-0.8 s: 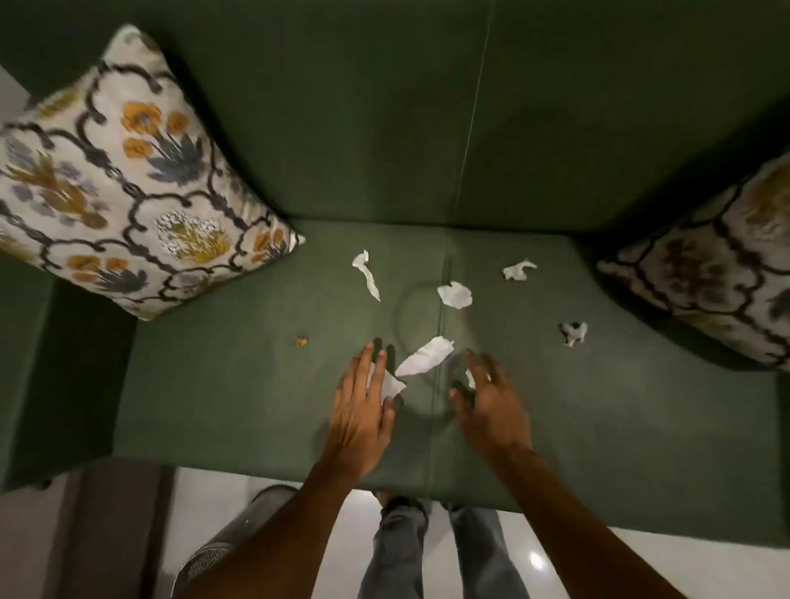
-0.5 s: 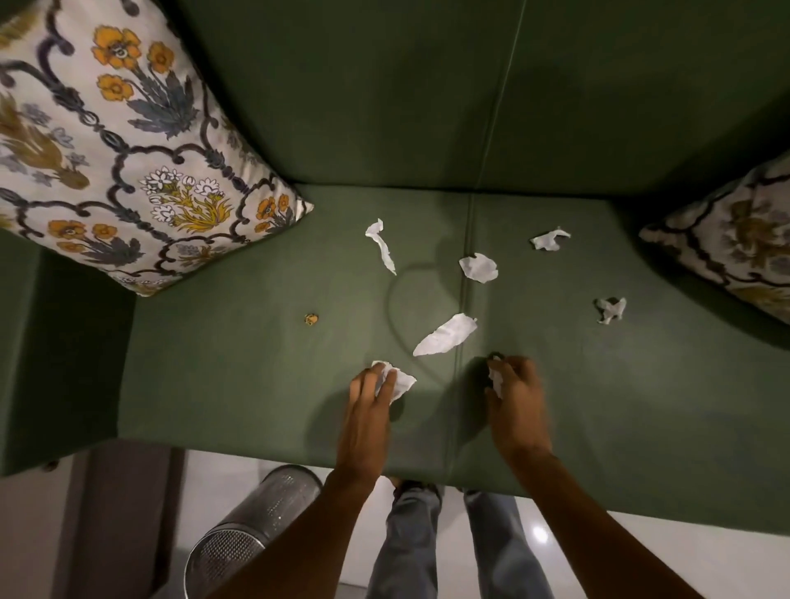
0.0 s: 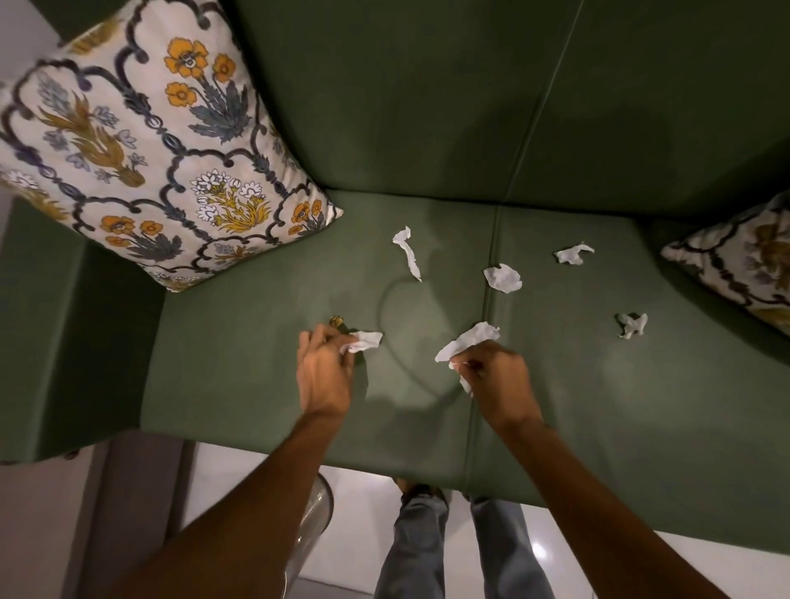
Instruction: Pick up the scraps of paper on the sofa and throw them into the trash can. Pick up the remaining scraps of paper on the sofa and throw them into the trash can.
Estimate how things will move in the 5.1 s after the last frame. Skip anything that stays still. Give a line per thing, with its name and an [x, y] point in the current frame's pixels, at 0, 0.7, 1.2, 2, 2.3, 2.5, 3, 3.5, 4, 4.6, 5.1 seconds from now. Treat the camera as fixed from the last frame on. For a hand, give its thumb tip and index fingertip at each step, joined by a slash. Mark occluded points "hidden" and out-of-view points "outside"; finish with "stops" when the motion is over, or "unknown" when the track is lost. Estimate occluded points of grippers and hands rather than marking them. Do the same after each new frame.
white paper scrap: [363, 341] [369, 380] [258, 511] outside hidden hidden hidden hidden hidden hidden hidden
small white paper scrap: [465, 384] [453, 403] hidden hidden hidden hidden hidden hidden hidden hidden hidden
long wide white paper scrap: [468, 342] [441, 363] [325, 481] hidden hidden hidden hidden hidden hidden hidden hidden
thin twisted paper strip: [407, 253] [407, 253] [407, 253] [407, 253] [407, 253] [407, 253] [407, 253] [407, 253] [405, 246] [497, 278] [588, 281]
round crumpled paper scrap: [502, 278] [502, 278] [502, 278] [502, 278] [502, 278] [502, 278] [502, 278] [502, 278] [501, 278] [547, 309] [610, 327]
left hand: [346, 358]/[355, 342] [355, 393]/[361, 380] [261, 514]/[254, 508] outside outside outside/[183, 598] [229, 532]/[210, 512] [346, 350]/[328, 327] [423, 283]/[422, 243] [489, 274]/[492, 272] [586, 271]/[586, 269]
right hand: [465, 366]/[447, 365] [452, 387]/[442, 387] [311, 486]/[305, 487] [218, 594]/[211, 570] [226, 596]/[214, 566] [228, 593]/[210, 556] [266, 509]/[249, 469] [386, 352]/[382, 325] [488, 294]/[490, 266] [553, 312]/[549, 304] [616, 331]/[621, 325]

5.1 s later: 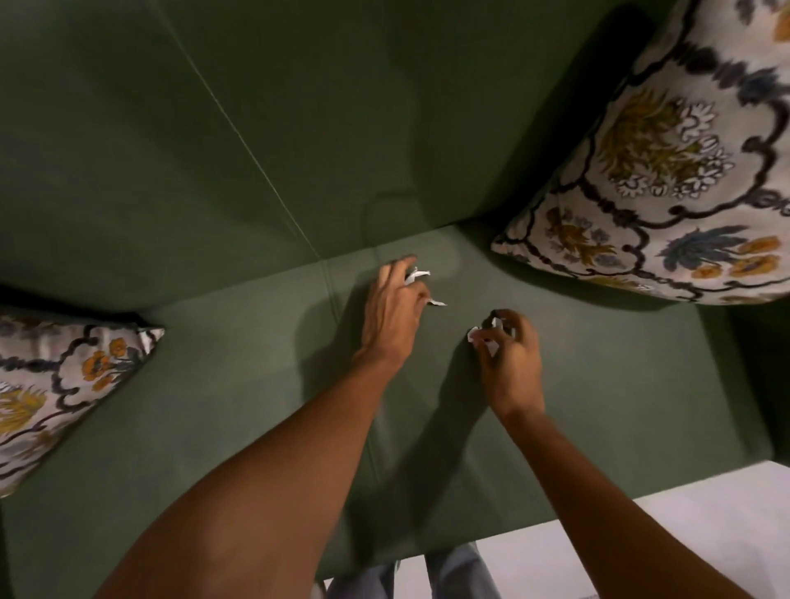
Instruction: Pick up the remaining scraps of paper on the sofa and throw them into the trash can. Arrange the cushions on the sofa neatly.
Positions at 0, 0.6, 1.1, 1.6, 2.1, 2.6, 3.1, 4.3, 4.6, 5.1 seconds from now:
thin twisted paper strip: [436, 303] [395, 349] [253, 500] hidden hidden hidden hidden hidden hidden hidden
round crumpled paper scrap: [476, 336] [431, 360] [289, 492] outside hidden hidden hidden hidden hidden hidden
jagged white paper scrap: [415, 275] [384, 347] [251, 514] hidden hidden hidden hidden hidden hidden hidden
crumpled grey-white paper scrap: [500, 330] [448, 366] hidden hidden hidden hidden hidden hidden hidden hidden
floral patterned cushion: [49, 389] [49, 389] [49, 389] [49, 389] [49, 389] [49, 389] [49, 389] [78, 295] [78, 330] [78, 330]
left hand: [423, 300]/[424, 297] [383, 349]/[382, 328] [236, 526]/[239, 519] outside outside outside outside outside [27, 440]/[93, 444] [407, 295]/[399, 322]
right hand: [477, 345]/[481, 334] [435, 360]/[427, 356] [270, 496]/[276, 469] outside outside outside outside/[104, 596] [1, 400]/[108, 312] [113, 363]/[195, 296] [528, 299]/[583, 285]

